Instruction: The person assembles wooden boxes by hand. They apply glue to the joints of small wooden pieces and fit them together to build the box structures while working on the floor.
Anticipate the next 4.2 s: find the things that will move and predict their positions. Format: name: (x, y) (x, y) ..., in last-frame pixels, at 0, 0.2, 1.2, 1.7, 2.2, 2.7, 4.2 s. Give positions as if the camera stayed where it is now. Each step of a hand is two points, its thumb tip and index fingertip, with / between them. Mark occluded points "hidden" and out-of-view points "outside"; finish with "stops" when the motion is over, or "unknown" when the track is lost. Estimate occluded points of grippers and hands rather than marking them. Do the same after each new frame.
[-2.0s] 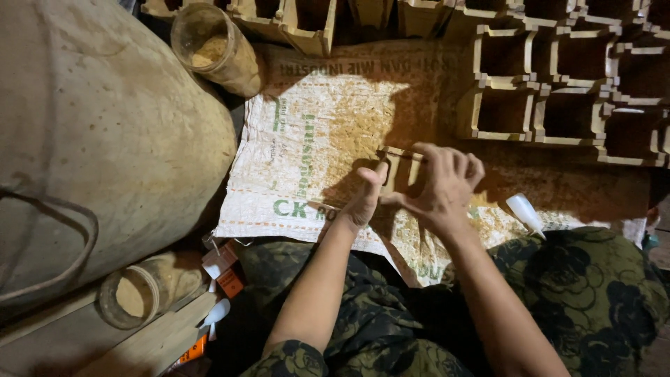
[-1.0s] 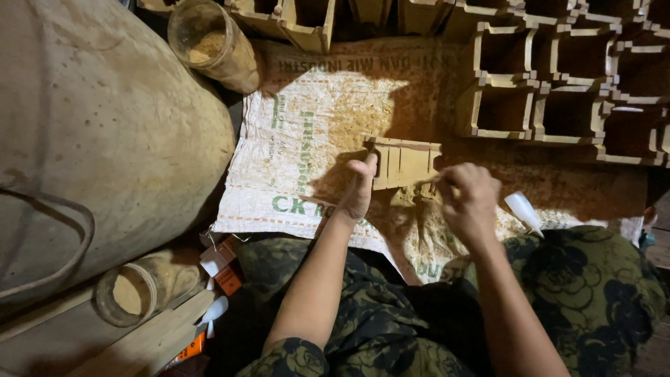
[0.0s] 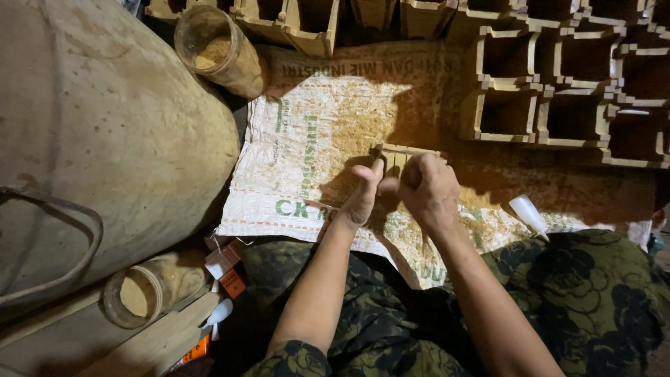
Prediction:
small tapered wooden box: (405, 170) (407, 171) (406, 166) (408, 170) (406, 168) (402, 168) (385, 165)
small white glue bottle: (528, 214) (528, 214) (528, 214) (528, 214) (528, 214) (528, 214) (497, 199)
left hand: (362, 158)/(385, 155) (366, 154)/(390, 145) (349, 159)/(380, 144) (364, 158)/(392, 141) (358, 162)/(381, 149) (369, 150)/(395, 138) (326, 162)/(374, 144)
right hand: (400, 181)/(410, 174) (412, 170)/(422, 165) (424, 182)/(447, 166) (410, 187)/(448, 165) (406, 197)/(455, 158) (395, 199)/(411, 172) (488, 206)/(508, 200)

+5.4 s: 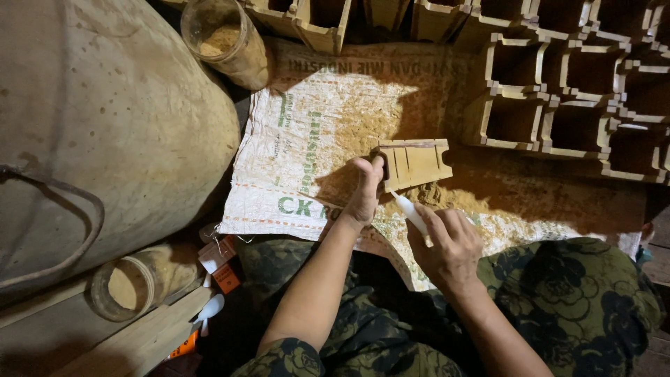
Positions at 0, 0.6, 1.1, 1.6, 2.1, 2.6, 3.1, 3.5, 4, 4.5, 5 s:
small white glue bottle: (412, 214) (413, 214) (412, 215) (411, 216) (417, 217) (422, 215) (427, 213) (432, 214) (438, 214) (444, 214) (449, 213)
left hand: (355, 160)/(380, 150) (357, 160)/(386, 149) (360, 157)/(392, 142) (357, 160)/(387, 147) (358, 155)/(390, 141) (357, 158)/(393, 143) (356, 163)/(391, 148) (363, 161)/(406, 142) (362, 164)/(404, 143) (358, 161)/(389, 147) (362, 165)/(405, 145)
right hand: (415, 221)/(417, 210) (414, 220)/(417, 212) (414, 222)/(417, 213) (411, 223)/(416, 214) (417, 222)/(420, 215) (422, 221)/(426, 213) (428, 218)/(431, 212) (431, 217)/(436, 213) (433, 214)/(441, 211) (438, 213)/(446, 211) (450, 218)/(453, 210)

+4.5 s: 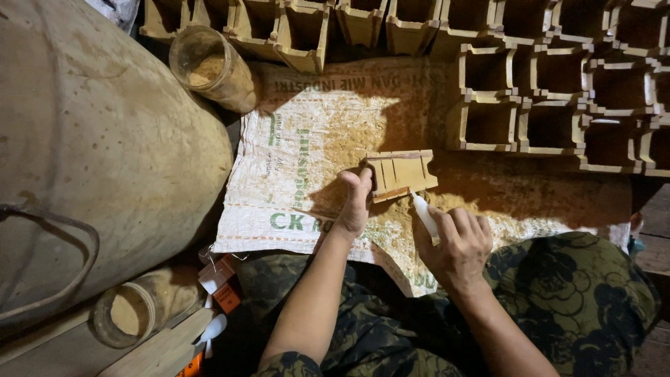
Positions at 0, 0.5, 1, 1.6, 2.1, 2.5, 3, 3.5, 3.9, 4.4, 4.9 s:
small tapered wooden box: (399, 174) (400, 174) (398, 174) (399, 175) (397, 174) (386, 170) (366, 161) (369, 168) (378, 173) (375, 177) (382, 184)
small white glue bottle: (425, 215) (431, 213) (437, 212) (443, 211) (451, 206) (494, 179) (524, 191) (528, 196) (523, 196) (519, 195) (504, 197)
left hand: (343, 171)/(374, 155) (344, 174)/(386, 152) (341, 178)/(372, 162) (346, 173)/(388, 151) (341, 175)/(372, 158) (379, 191)/(376, 170) (375, 193)/(360, 170) (379, 196)/(370, 207) (370, 214)/(359, 205) (363, 208)/(364, 200) (367, 212)/(372, 209)
right hand: (424, 215)/(430, 212) (436, 218)/(437, 211) (441, 215)/(442, 208) (446, 214)/(448, 209) (454, 212)/(457, 206) (482, 191)/(494, 177) (504, 202)/(516, 188) (508, 203)/(522, 196) (507, 200)/(524, 197) (508, 206)/(535, 187) (488, 192)/(491, 178)

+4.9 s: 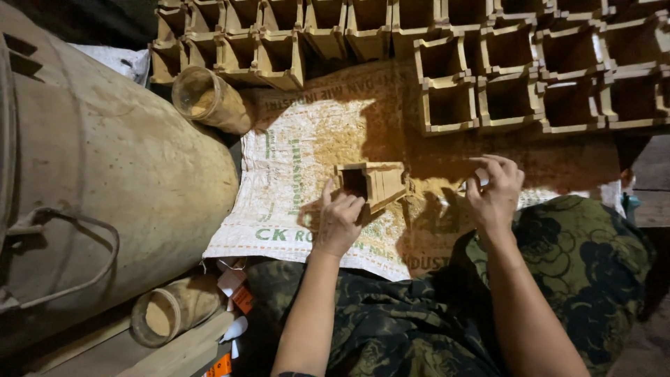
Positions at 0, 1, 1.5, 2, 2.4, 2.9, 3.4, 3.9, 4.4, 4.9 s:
small tapered wooden box: (371, 185) (363, 184) (363, 186) (372, 189) (374, 188) (384, 195) stops
small white glue bottle: (481, 179) (522, 154) (503, 144) stops
left hand: (360, 213)/(363, 210) (349, 210)/(363, 200) (350, 212)/(366, 202) (373, 209)/(372, 198) (380, 216)/(351, 153) (380, 218)/(368, 163) (376, 219)/(371, 163) (376, 223)/(376, 164) (378, 221)/(375, 163) (379, 219)/(372, 163)
right hand: (477, 179)/(476, 165) (513, 160)/(531, 154) (517, 174)/(533, 160) (440, 200)/(438, 193) (439, 201)/(441, 200) (423, 181)/(424, 177) (413, 182)/(415, 180) (418, 180)/(421, 166) (411, 180)/(421, 165) (441, 183)/(438, 179)

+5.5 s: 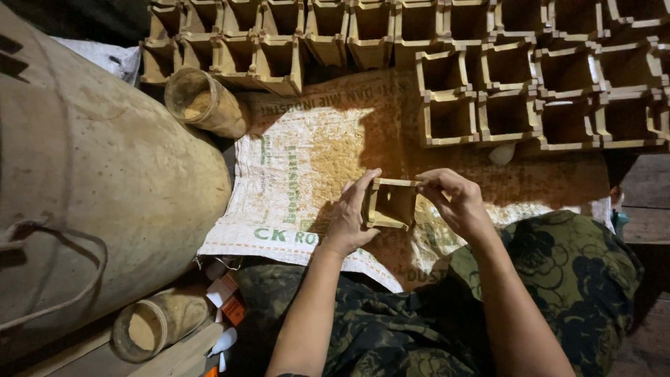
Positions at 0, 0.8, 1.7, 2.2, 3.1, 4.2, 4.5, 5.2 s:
left hand: (378, 228)/(378, 173) (378, 233)/(379, 179) (382, 225)/(376, 172) (391, 224)/(376, 175) (389, 227)/(372, 176) (389, 226)/(378, 174) (397, 224)/(380, 176) (394, 215)/(380, 174)
right hand: (419, 189)/(418, 188) (417, 193)/(422, 183) (441, 195)/(438, 185) (460, 199)/(452, 183) (458, 186)/(456, 181) (408, 190)/(407, 189) (391, 191)/(394, 192) (387, 194)/(379, 193)

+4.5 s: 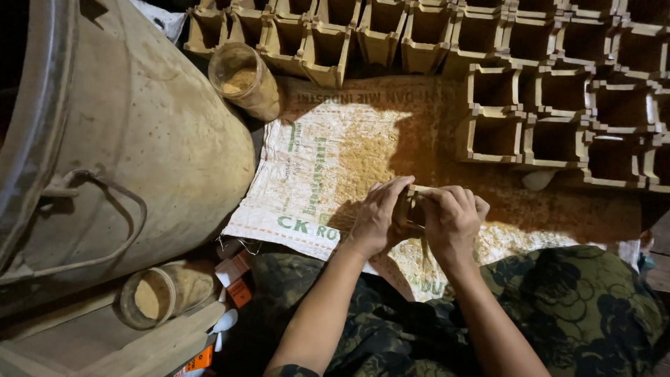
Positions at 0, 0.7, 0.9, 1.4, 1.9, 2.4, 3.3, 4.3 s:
left hand: (422, 231)/(413, 180) (419, 222)/(413, 178) (418, 218)/(413, 176) (423, 223)/(414, 178) (408, 231)/(413, 173) (413, 230)/(417, 177) (415, 221)/(414, 178) (411, 223)/(404, 178)
right hand: (422, 198)/(425, 198) (420, 200)/(413, 197) (421, 203)/(413, 196) (421, 194)/(425, 178) (479, 203)/(479, 196) (461, 212)/(461, 214) (413, 190)/(418, 181) (410, 181)/(423, 172)

